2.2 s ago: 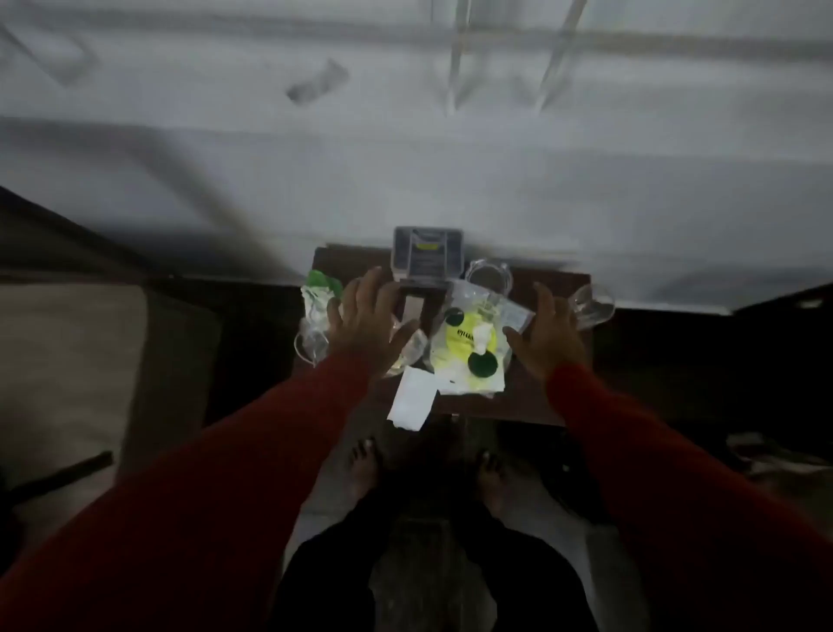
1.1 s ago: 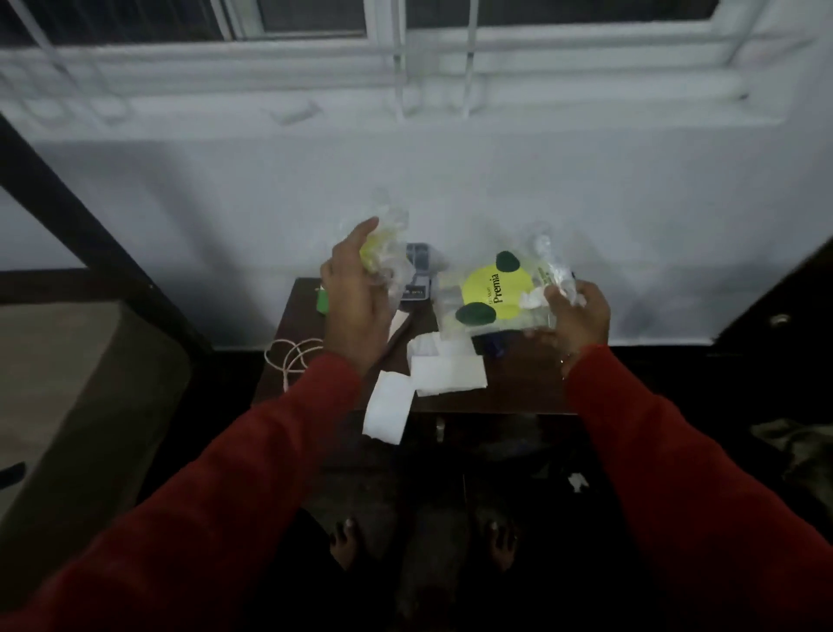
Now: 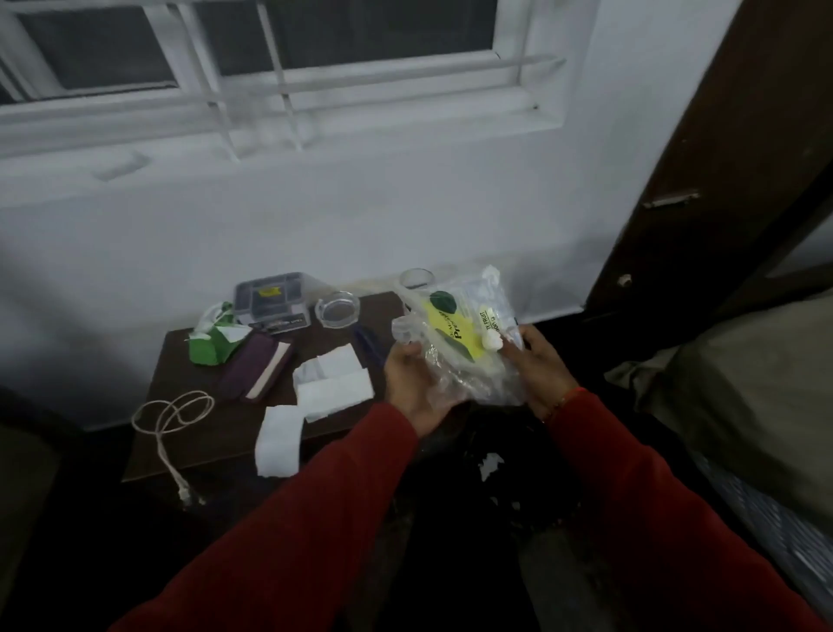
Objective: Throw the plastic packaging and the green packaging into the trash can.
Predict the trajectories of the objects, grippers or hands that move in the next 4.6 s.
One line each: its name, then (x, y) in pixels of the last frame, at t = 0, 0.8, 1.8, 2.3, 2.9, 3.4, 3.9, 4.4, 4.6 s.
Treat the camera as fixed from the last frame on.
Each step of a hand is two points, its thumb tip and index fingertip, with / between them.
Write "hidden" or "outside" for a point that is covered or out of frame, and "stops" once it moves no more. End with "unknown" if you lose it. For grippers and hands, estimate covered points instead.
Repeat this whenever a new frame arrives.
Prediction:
clear plastic bag with yellow and green label: (462, 332) (513, 452) (507, 477) hidden hidden hidden hidden hidden (496, 476)
crumpled clear plastic wrapper: (436, 371) (519, 480) hidden hidden hidden hidden hidden hidden hidden
green and white packaging: (216, 335) (216, 335) (216, 335) (216, 335) (216, 335) (216, 335) (203, 340) (343, 373) (480, 378)
left hand: (426, 345)/(454, 334) (475, 406)/(482, 409) (421, 378)/(438, 380) (294, 391)/(310, 386) (154, 420)/(159, 417) (166, 397)/(169, 390) (162, 389)/(167, 387) (308, 370)/(314, 358) (350, 375)/(362, 367)
right hand: (489, 339)/(497, 338) (554, 452)/(553, 446) (524, 454)/(538, 450) (449, 389)/(445, 376) (296, 379)/(285, 368) (232, 366)/(241, 344) (205, 336)/(210, 331) (352, 368)/(352, 359) (490, 380)/(498, 375)

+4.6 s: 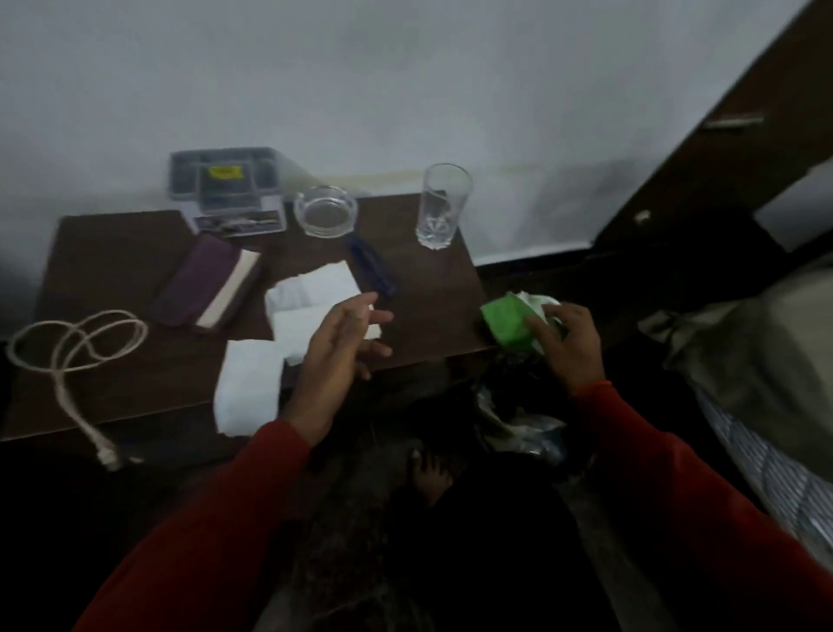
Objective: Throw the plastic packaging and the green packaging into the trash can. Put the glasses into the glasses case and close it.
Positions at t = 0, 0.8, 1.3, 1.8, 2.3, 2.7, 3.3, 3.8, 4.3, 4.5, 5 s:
green and white packaging: (518, 321) (483, 397) (483, 397) (483, 397) (483, 397) (483, 397) hidden hidden hidden hidden hidden
purple glasses case: (208, 284) (208, 284) (208, 284) (208, 284) (214, 281) (219, 264) (224, 287) (223, 297) (236, 300) (233, 297) (210, 308)
blue glasses: (372, 267) (372, 267) (372, 267) (372, 267) (372, 267) (372, 267) (372, 267) (387, 256) (243, 276) (240, 278) hidden
folded white tissue: (249, 386) (249, 386) (249, 386) (249, 386) (249, 386) (255, 378) (231, 369) stops
left hand: (361, 308)/(376, 297) (167, 309)/(215, 311) (85, 298)/(116, 289) (81, 302)/(101, 296) (125, 308)/(130, 301) (261, 385)/(264, 360) (176, 275)/(222, 271) (180, 286)/(207, 277) (174, 285)/(231, 281) (177, 279)/(227, 280) (197, 284)/(206, 286)
right hand: (532, 324)/(539, 318) (530, 365)/(532, 361) (301, 248)/(305, 255) (245, 329)/(251, 330) (217, 315)/(223, 302) (257, 279)/(245, 275) (273, 284)/(269, 268) (408, 264)/(407, 265) (276, 281)/(272, 280) (271, 287)/(262, 282) (228, 283)/(226, 282)

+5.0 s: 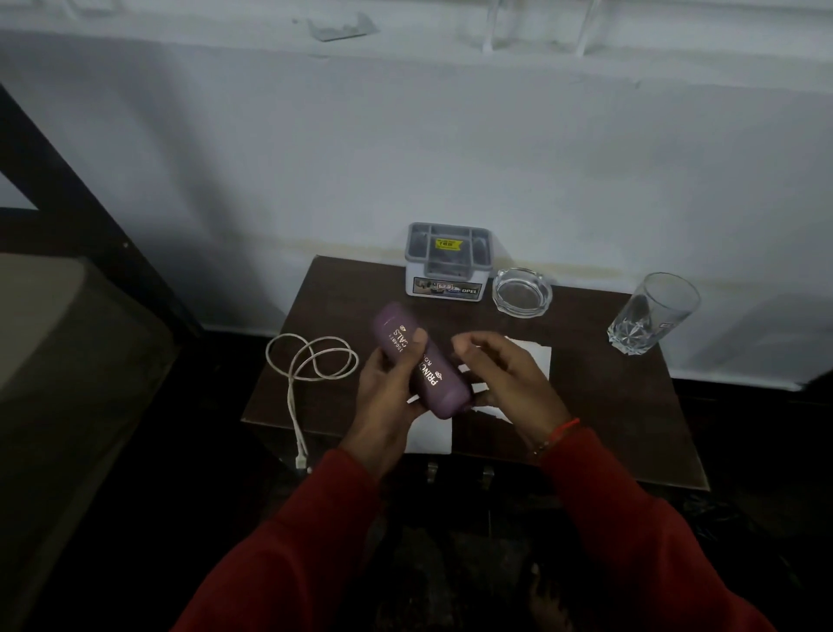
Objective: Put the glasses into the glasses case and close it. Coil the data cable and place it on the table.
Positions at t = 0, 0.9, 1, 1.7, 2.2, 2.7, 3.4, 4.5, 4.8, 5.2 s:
purple glasses case: (422, 361) (444, 309) (443, 308) (454, 319) stops
white data cable: (310, 362) (310, 362) (310, 362) (310, 362) (369, 304) (428, 364) (472, 355) (470, 466) (399, 471) (433, 348)
left hand: (426, 339)/(421, 339) (355, 325)/(368, 331) (350, 324)/(369, 329) (280, 312)/(298, 300) (286, 296)/(302, 319) (466, 406)/(469, 387) (591, 348)/(495, 488) unknown
right hand: (456, 347)/(451, 344) (471, 289)/(480, 300) (469, 294)/(477, 302) (330, 358)/(332, 342) (369, 223)/(359, 233) (438, 151)/(418, 184) (550, 405)/(509, 145) unknown

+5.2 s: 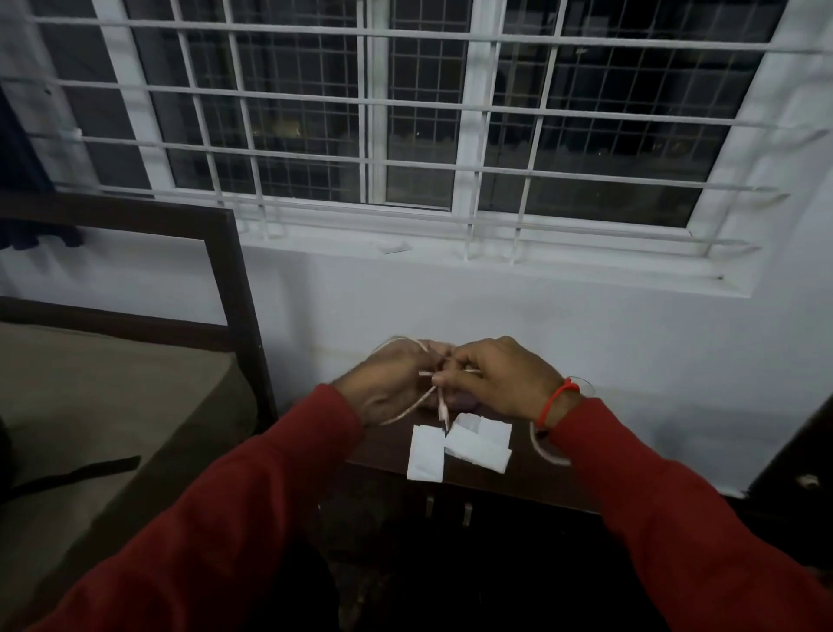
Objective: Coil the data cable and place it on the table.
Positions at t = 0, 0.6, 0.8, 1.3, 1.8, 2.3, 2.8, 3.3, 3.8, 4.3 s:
white data cable: (429, 384) (469, 385) (455, 359) (428, 354) (420, 359) (452, 382) (436, 350) (416, 347) (452, 372) (423, 343)
left hand: (447, 358)/(467, 357) (477, 331)/(475, 399) (479, 316)/(470, 344) (416, 274)/(431, 296) (447, 322)/(451, 361) (474, 355)/(439, 402) (456, 340)/(435, 356) (419, 288)/(437, 321) (464, 322)/(452, 396) (411, 284)/(430, 334)
right hand: (432, 375)/(452, 386) (474, 356)/(473, 353) (475, 351)/(461, 360) (428, 395)/(423, 394) (443, 385)/(436, 388) (476, 374)/(472, 367) (493, 376)/(471, 382) (416, 424)/(419, 420) (469, 343)/(469, 344) (439, 387)/(433, 360)

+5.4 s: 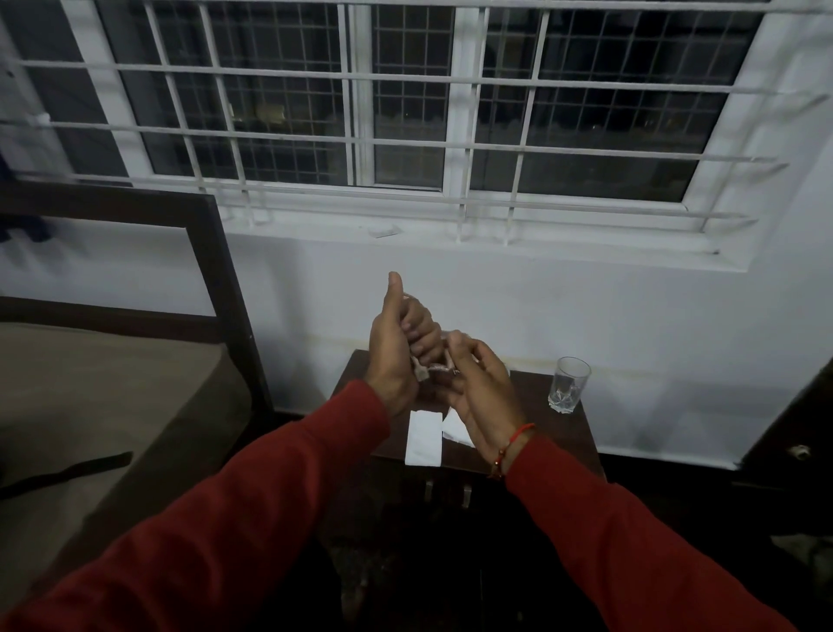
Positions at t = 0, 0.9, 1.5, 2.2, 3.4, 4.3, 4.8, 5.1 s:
white data cable: (424, 358) (430, 333) (416, 325) (459, 323) (446, 343) (447, 365) (429, 377) (414, 364)
left hand: (401, 275)/(403, 331) (416, 290)/(419, 326) (403, 283)/(406, 317) (413, 321)/(416, 313) (414, 322)/(428, 326) (431, 367)/(431, 350) (404, 366)/(414, 360) (388, 360)/(395, 354)
right hand: (451, 335)/(435, 344) (460, 342)/(451, 339) (446, 347)/(435, 349) (480, 346)/(472, 347) (467, 358)/(464, 362) (474, 364)/(464, 351) (455, 383)/(452, 371) (453, 380)/(451, 369)

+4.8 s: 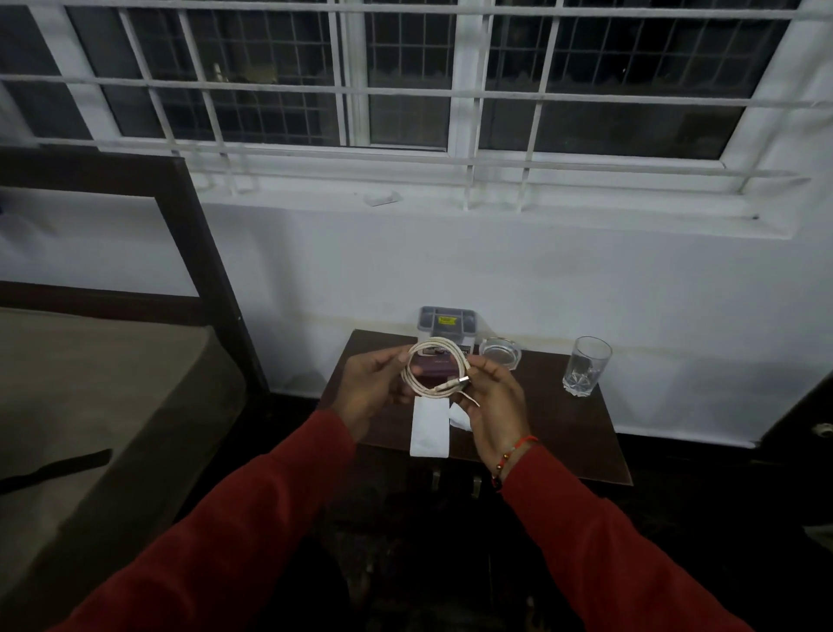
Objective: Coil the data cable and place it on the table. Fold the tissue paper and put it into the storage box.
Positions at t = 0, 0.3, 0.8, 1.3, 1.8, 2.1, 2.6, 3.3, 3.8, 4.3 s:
white data cable: (436, 367) (418, 349) (388, 344) stops
folded white tissue: (431, 426) (431, 426) (431, 426) (431, 426) (431, 426) (431, 426) (428, 413) (424, 398) (404, 393) (408, 398)
folded white tissue: (461, 417) (461, 417) (461, 417) (461, 417) (461, 417) (461, 417) (474, 415) (460, 386) (424, 399) (424, 402)
creased white tissue: (485, 385) (485, 385) (485, 385) (485, 385) (485, 385) (485, 385) (485, 385) (485, 385) (487, 407) (467, 413)
left hand: (407, 354)/(418, 347) (389, 344)/(397, 337) (366, 345)/(370, 343) (366, 342)/(367, 346) (373, 345)/(366, 342) (422, 389)/(404, 399) (422, 416)/(416, 409) (422, 389)/(427, 386) (416, 388)/(414, 385) (417, 388)/(416, 384)
right hand: (465, 373)/(462, 359) (462, 366)/(459, 354) (482, 382)/(474, 375) (493, 377)/(488, 369) (499, 383)/(498, 369) (507, 395)/(501, 379) (485, 418)/(491, 393) (465, 383)/(464, 380) (509, 402)/(530, 385) (488, 409)/(504, 393)

